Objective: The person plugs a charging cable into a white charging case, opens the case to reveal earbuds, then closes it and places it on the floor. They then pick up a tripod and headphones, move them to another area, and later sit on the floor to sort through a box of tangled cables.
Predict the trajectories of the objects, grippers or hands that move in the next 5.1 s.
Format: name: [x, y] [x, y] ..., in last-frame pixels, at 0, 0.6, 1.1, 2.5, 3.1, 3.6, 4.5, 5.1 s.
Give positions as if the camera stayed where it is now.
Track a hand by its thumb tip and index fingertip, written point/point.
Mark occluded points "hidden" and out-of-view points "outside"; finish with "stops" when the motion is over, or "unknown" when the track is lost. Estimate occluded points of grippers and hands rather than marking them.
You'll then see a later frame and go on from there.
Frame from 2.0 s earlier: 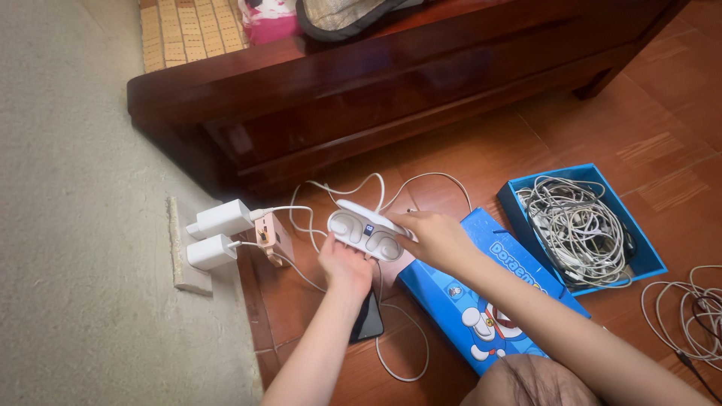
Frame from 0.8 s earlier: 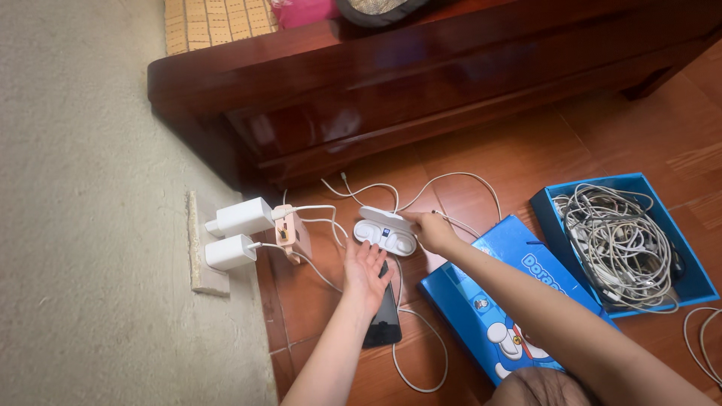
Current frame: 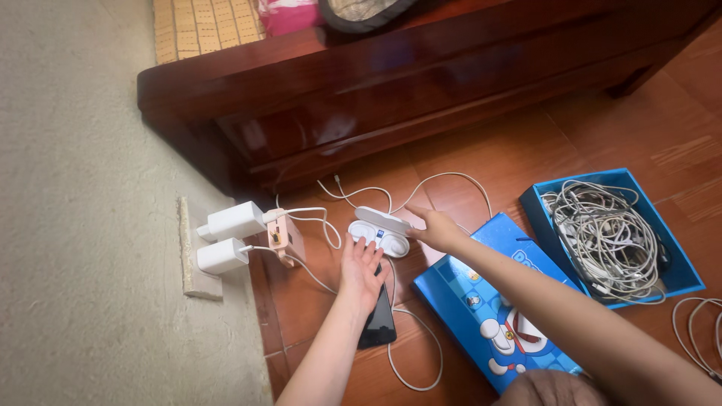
left hand: [346, 235]/[363, 238] [387, 223]/[404, 223] [543, 71]/[498, 117] unknown
right hand: [409, 234]/[409, 206] [443, 220]/[442, 189] [601, 116]/[585, 67] unknown

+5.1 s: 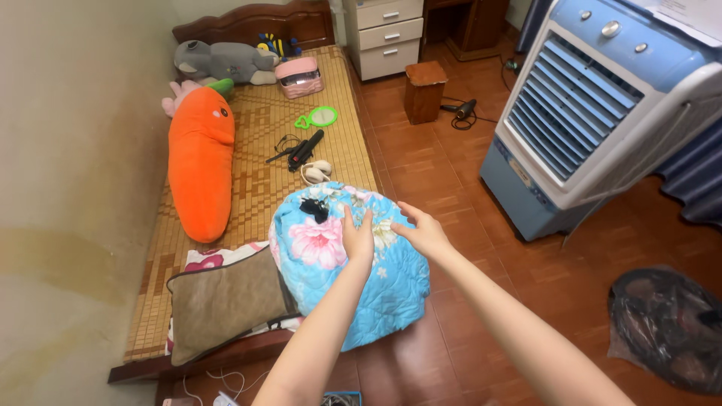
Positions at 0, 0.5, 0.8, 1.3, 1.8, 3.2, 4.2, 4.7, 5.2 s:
black smartwatch: [281, 155] [281, 155] [281, 155] [281, 155] [281, 155] [281, 155] [281, 155] [291, 141] [298, 147]
left hand: [370, 213]/[346, 206] [385, 179]/[361, 182] [388, 159]/[365, 166] [372, 116]/[352, 123] [353, 88]/[335, 99] [300, 76]/[290, 93] [286, 125]/[278, 136] [292, 137]/[284, 149] [300, 147]/[294, 161]
right hand: [393, 226]/[402, 202] [411, 181]/[411, 164] [416, 153]/[413, 141] [392, 117]/[390, 104] [374, 88]/[368, 75] [315, 84]/[308, 82] [293, 139]/[287, 135] [295, 138]/[292, 134] [299, 143]/[297, 141]

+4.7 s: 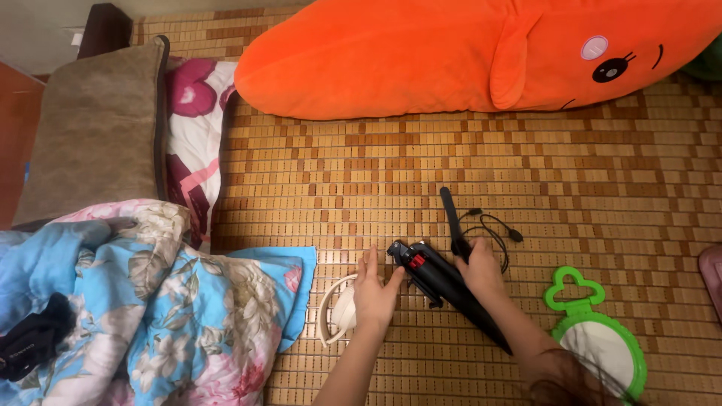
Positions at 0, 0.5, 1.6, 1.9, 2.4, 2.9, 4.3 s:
cream folding headphones: [341, 309] [356, 300] [347, 346] [301, 368] outside outside outside
black tripod with red ring: [447, 289] [440, 290] [404, 337] [345, 341] outside hidden hidden
black smartwatch: [458, 240] [451, 254] [427, 298] [409, 332] [239, 353] outside outside
black watch charging cable: [492, 231] [488, 237] [464, 273] [453, 313] [206, 361] outside hidden
left hand: [402, 269]/[371, 245] [384, 286]/[346, 271] [328, 361]/[308, 352] outside outside outside unknown
right hand: [456, 256]/[472, 245] [449, 264]/[464, 253] [412, 338]/[423, 328] outside/[404, 387] outside unknown

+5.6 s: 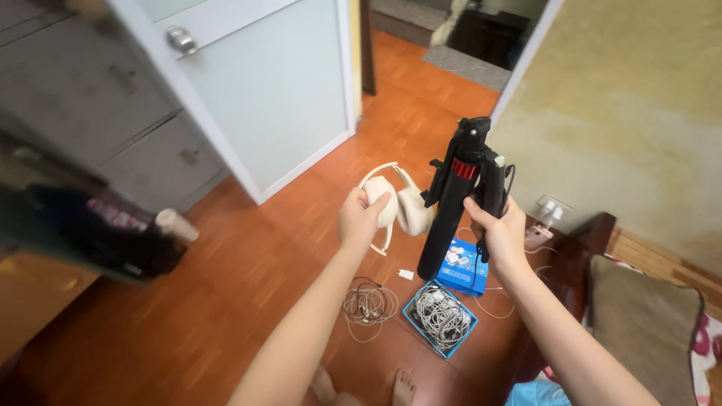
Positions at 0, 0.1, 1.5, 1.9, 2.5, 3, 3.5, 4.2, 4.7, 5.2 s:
cream folding headphones: [395, 205] [394, 195] [471, 233] [509, 280] [570, 380] outside outside outside outside hidden
black tripod with red ring: [453, 203] [453, 196] [502, 294] [562, 380] outside outside outside outside hidden hidden
black smartwatch: [494, 186] [491, 183] [541, 331] outside outside outside outside hidden hidden hidden
black watch charging cable: [510, 180] [509, 175] [578, 334] outside outside outside outside outside outside hidden
left hand: [388, 195]/[371, 208] [388, 184]/[372, 196] [468, 220]/[450, 219] [507, 262]/[481, 258] [572, 350]/[542, 342] outside outside outside outside unknown
right hand: [467, 201]/[478, 201] [465, 196]/[476, 196] [505, 321]/[525, 322] outside outside outside outside outside unknown

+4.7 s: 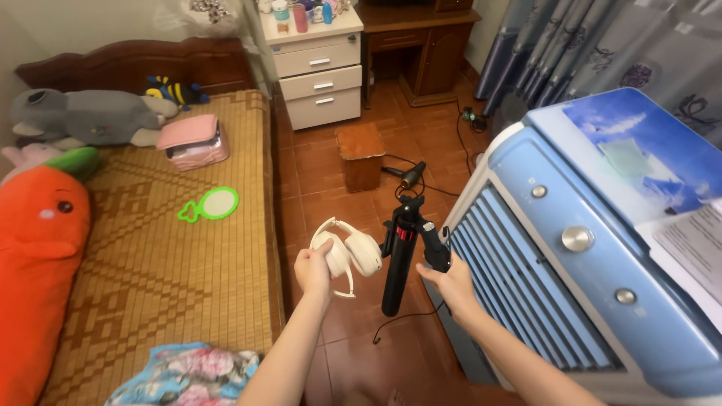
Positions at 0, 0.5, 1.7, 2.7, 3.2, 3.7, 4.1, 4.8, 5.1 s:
cream folding headphones: [346, 253] [350, 187] [418, 132] [504, 107] [550, 90] [593, 87] [594, 108] [561, 147] [539, 166]
black tripod with red ring: [400, 256] [396, 191] [450, 130] [545, 105] [591, 86] [638, 71] [633, 104] [585, 149] [553, 173]
black smartwatch: [435, 249] [425, 195] [475, 158] [548, 137] [587, 132] [628, 132] [619, 162] [574, 184] [548, 204]
black watch charging cable: [406, 316] [419, 234] [439, 183] [516, 152] [566, 129] [588, 128] [578, 153] [557, 188] [532, 207]
left hand: [328, 240]/[319, 256] [337, 178]/[329, 189] [407, 126]/[397, 133] [493, 103]/[483, 109] [540, 86]/[527, 90] [586, 85]/[572, 88] [590, 104]/[578, 107] [557, 146]/[546, 147] [537, 165]/[528, 166]
right hand: [419, 266]/[427, 260] [410, 207]/[419, 204] [457, 161]/[467, 167] [531, 138]/[539, 139] [568, 133]/[573, 136] [607, 131]/[613, 135] [600, 158]/[605, 162] [563, 183]/[564, 187] [542, 207]/[543, 208]

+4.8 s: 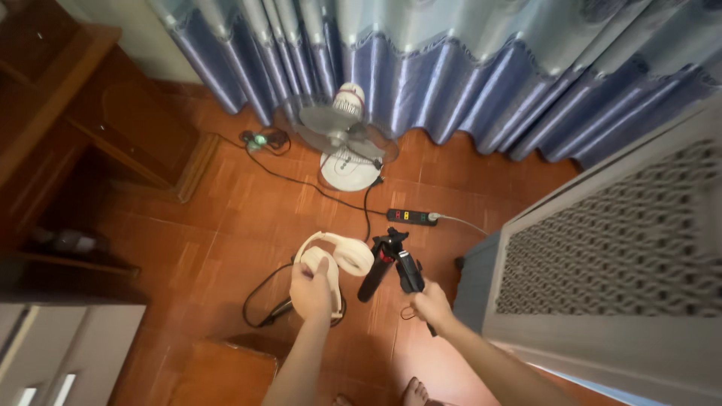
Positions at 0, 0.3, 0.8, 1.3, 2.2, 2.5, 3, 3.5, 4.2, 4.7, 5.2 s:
cream folding headphones: [335, 262] [326, 260] [331, 255] [338, 245] [343, 237] stops
black tripod with red ring: [381, 265] [360, 267] [353, 256] [358, 245] [366, 243] stops
black smartwatch: [410, 274] [389, 270] [379, 252] [380, 242] [400, 242] [405, 244] [405, 238] [387, 216] [367, 234] [357, 217] [309, 201]
black watch charging cable: [407, 312] [386, 302] [378, 295] [383, 288] [390, 280] [393, 282] [389, 279] [382, 272] [385, 275] [385, 270] [404, 268]
left hand: [326, 261]/[316, 277] [324, 258]/[316, 271] [332, 253]/[327, 261] [343, 248]/[337, 255] [342, 243]/[339, 249] [343, 244]/[341, 250] [342, 250]/[338, 254] [341, 250]/[337, 252] [360, 229]/[367, 231] [349, 209]/[357, 211] [300, 200]/[310, 196]
right hand: [403, 296]/[409, 295] [391, 284]/[392, 281] [376, 261]/[381, 262] [377, 247]/[380, 250] [399, 238]/[404, 243] [405, 242]/[408, 249] [409, 236]/[412, 240] [392, 219]/[395, 219] [376, 238]/[373, 238] [376, 243]/[376, 246] [418, 279]/[422, 278]

